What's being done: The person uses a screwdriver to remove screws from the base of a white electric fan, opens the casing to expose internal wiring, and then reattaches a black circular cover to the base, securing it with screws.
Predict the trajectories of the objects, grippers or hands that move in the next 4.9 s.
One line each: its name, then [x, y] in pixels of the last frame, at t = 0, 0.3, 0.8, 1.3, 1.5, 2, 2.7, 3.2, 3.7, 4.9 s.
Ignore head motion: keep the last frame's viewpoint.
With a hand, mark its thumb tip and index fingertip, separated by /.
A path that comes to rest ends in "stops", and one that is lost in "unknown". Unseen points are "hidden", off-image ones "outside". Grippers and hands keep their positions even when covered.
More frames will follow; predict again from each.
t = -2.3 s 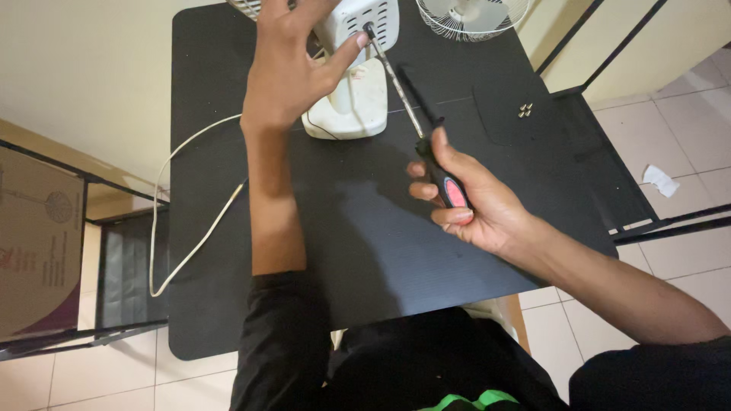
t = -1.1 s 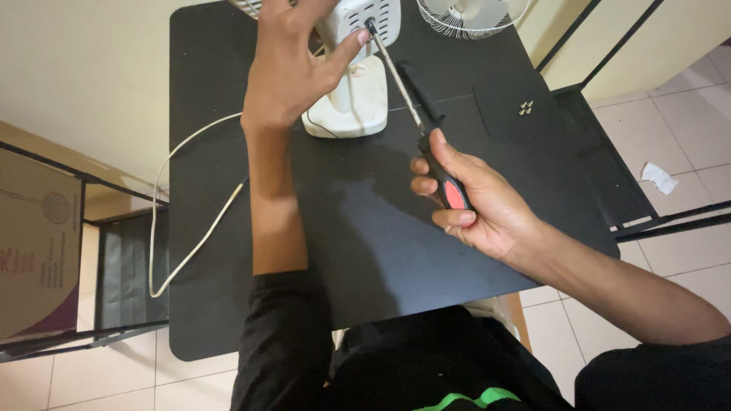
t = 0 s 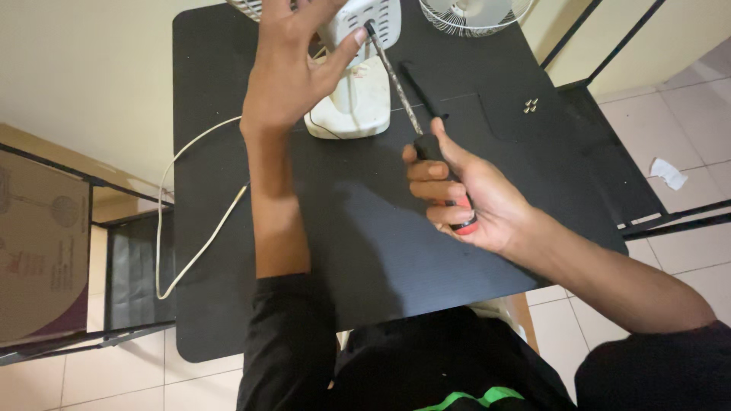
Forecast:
red and black screwdriver: [425, 140] [424, 136] [419, 138] [407, 138] [422, 131] [439, 121] [443, 121] [466, 138] [468, 142] [457, 103]
white electric fan: [354, 63] [352, 63] [353, 67] [349, 67] [350, 69] [352, 71] [350, 74] [337, 63] [337, 63] [359, 38]
white power cord: [159, 231] [159, 231] [159, 231] [159, 231] [159, 231] [159, 231] [159, 231] [159, 231] [142, 223] [162, 208]
left hand: [354, 40]/[346, 3] [351, 36]/[339, 3] [347, 41]/[339, 5] [343, 36]/[319, 35] [343, 42]/[329, 29] [348, 39]/[333, 29] [350, 46]/[345, 4] [321, 63]/[303, 21] [273, 154]/[254, 121] [253, 163]/[248, 154]
right hand: [441, 118]/[411, 155] [442, 120]/[415, 142] [441, 128]/[408, 151] [434, 139]/[400, 161] [428, 126]/[394, 147] [424, 122]/[404, 137] [445, 130]/[417, 152] [455, 153]/[478, 160] [455, 161]/[484, 147] [331, 73]/[329, 53]

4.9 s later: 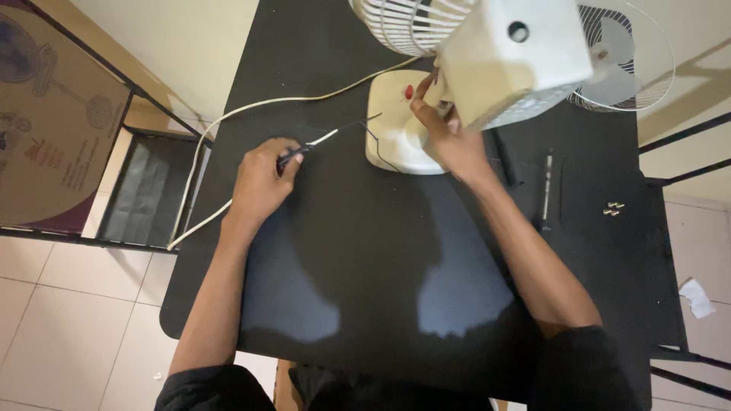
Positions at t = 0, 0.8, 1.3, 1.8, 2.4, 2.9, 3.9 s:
white electric fan: [463, 80] [499, 106] [473, 104] [453, 101] [437, 97] [440, 93] [427, 114]
white power cord: [192, 177] [209, 146] [195, 171] [184, 171] [185, 164] [184, 161] [187, 180]
left hand: [298, 156]/[296, 145] [297, 166]/[294, 175] [309, 173]/[306, 159] [319, 192]/[325, 190] [324, 172]/[335, 170] [341, 154]/[350, 159] [344, 153]/[345, 158]
right hand: [416, 103]/[424, 83] [538, 78]/[537, 62] [529, 75]/[519, 72] [503, 74]/[490, 75] [469, 83]/[444, 71] [472, 80]/[451, 77] [457, 127]/[452, 121]

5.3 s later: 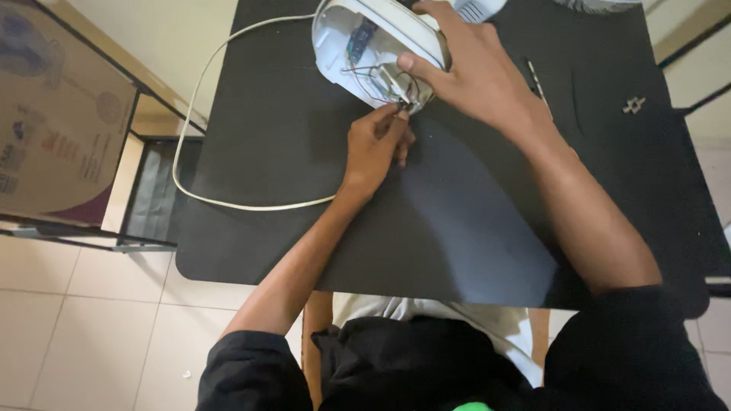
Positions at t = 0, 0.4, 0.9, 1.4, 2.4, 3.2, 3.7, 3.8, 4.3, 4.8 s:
white electric fan: [394, 40] [366, 77] stops
white power cord: [183, 131] [184, 121] [182, 122] [180, 125] [178, 132] [183, 127] [180, 130] [178, 133] [176, 140] [172, 143]
black base cover: [617, 100] [617, 100] [617, 100] [617, 100] [617, 100] [595, 94] [592, 73] [600, 54] [565, 60] [460, 92]
bunch of small screws: [633, 105] [633, 105] hidden hidden [464, 134] [475, 134] [475, 134] [475, 134] [475, 134] hidden
left hand: [406, 112]/[413, 117] [399, 114]/[397, 112] [398, 113]/[406, 117] [401, 109]/[403, 112] [414, 115]/[403, 104] [415, 115]/[406, 105] [414, 115]/[386, 93] [414, 116]/[387, 91] [417, 116]/[392, 87] [411, 114]/[394, 82]
right hand: [402, 60]/[414, 10] [443, 63]/[447, 51] [575, 69]/[594, 57] [613, 96]/[616, 86] [459, 138]/[459, 125] [557, 105]/[591, 73] [607, 82]/[604, 72] [647, 70]/[639, 54] [675, 16]/[669, 58] [514, 80]/[504, 45]

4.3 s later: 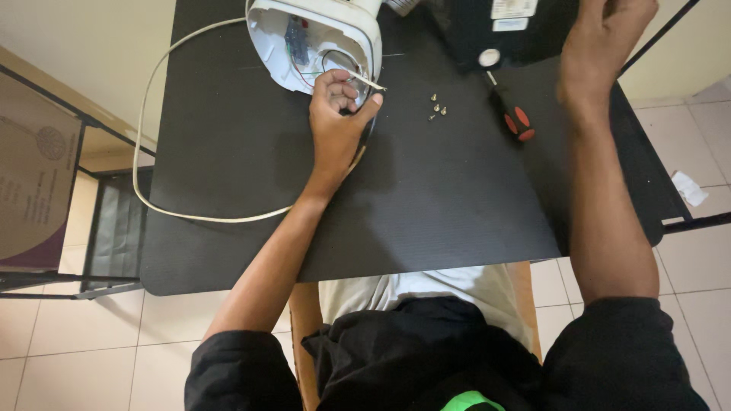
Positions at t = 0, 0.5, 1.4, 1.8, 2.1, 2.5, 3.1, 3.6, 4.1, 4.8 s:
white power cord: [137, 151] [133, 155] [130, 162] [129, 162] [127, 160] [126, 160] [128, 157] stops
black base cover: [505, 25] [414, 63] [423, 69] [430, 61] [420, 53] [370, 58] [370, 59] [369, 63] [300, 62] [312, 59]
left hand: [379, 99]/[350, 74] [373, 99]/[352, 69] [361, 102]/[355, 81] [371, 94]/[361, 77] [338, 68]/[362, 94] [330, 70]/[351, 68] [329, 73]/[347, 67] [329, 72]/[348, 60] [268, 71]/[251, 51] [285, 77]/[276, 80]
right hand: outside/[594, 10] [462, 45]/[448, 16] [467, 53]/[390, 78] [543, 10]/[430, 22] [469, 45]/[428, 44] [400, 67]/[402, 69] [385, 117]/[392, 101] [394, 115]/[401, 79] [397, 99]/[382, 81] [387, 91]/[380, 79]

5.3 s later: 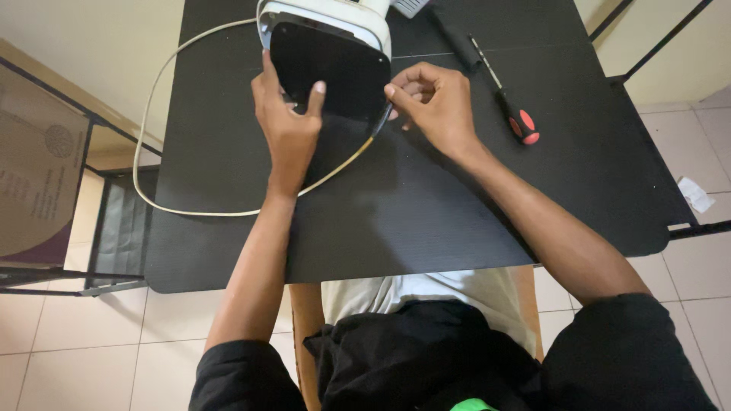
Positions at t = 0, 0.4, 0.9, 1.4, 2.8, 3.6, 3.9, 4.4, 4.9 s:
white electric fan: [343, 19] [343, 19] [343, 19] [343, 19] [347, 25] [351, 42] [349, 42] [368, 49] [370, 50]
white power cord: [137, 151] [115, 164] [99, 173] [102, 172] [160, 145] stops
black base cover: [329, 71] [329, 69] [325, 66] [323, 59] [329, 53] [331, 55] [336, 59] [366, 72] [368, 75]
left hand: [322, 84]/[267, 38] [387, 109]/[289, 30] [382, 98]/[303, 29] [381, 93]/[292, 26] [367, 85]/[259, 27] [357, 71]/[263, 29] [302, 53]/[255, 22] [324, 60]/[305, 37] [332, 72]/[311, 43]
right hand: [391, 87]/[394, 86] [385, 87]/[388, 88] [384, 87]/[387, 87] [383, 89]/[384, 86] [377, 86]/[388, 36] [380, 66]/[392, 39] [388, 67]/[395, 40] [401, 70]/[424, 43] [403, 73]/[425, 49]

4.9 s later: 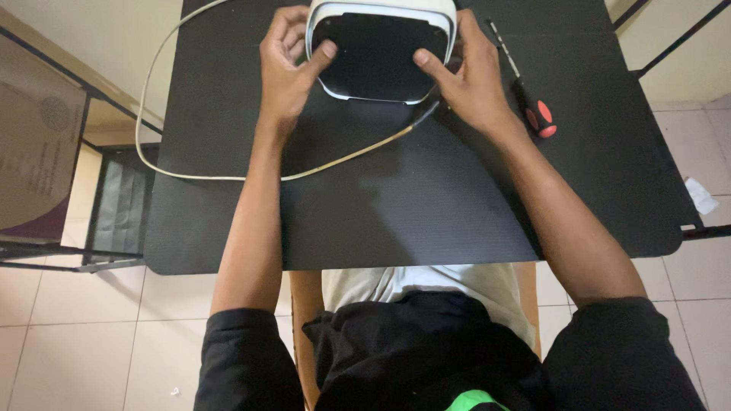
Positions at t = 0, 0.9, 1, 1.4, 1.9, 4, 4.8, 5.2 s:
red and black screwdriver: [520, 81] [520, 81] [520, 81] [520, 81] [520, 81] [520, 81] [517, 73] [559, 54]
white electric fan: [382, 29] [386, 23] [389, 20] [396, 14] stops
white power cord: [137, 123] [137, 123] [137, 123] [137, 123] [137, 123] [230, 90] [202, 138] [202, 138]
small metal screw: hidden hidden hidden hidden [473, 102] [367, 76] [413, 97] [414, 95]
left hand: [339, 51]/[318, 19] [358, 82]/[330, 29] [362, 81]/[322, 7] [351, 47]/[304, 16] [435, 113]/[429, 92] [369, 78]/[362, 74] [414, 99]/[408, 103] [411, 96]/[411, 92]
right hand: [415, 55]/[440, 30] [457, 50]/[462, 15] [482, 34]/[481, 23] [471, 94]/[477, 84] [474, 103]/[476, 93] outside [497, 70]/[523, 49] [541, 35]/[543, 17]

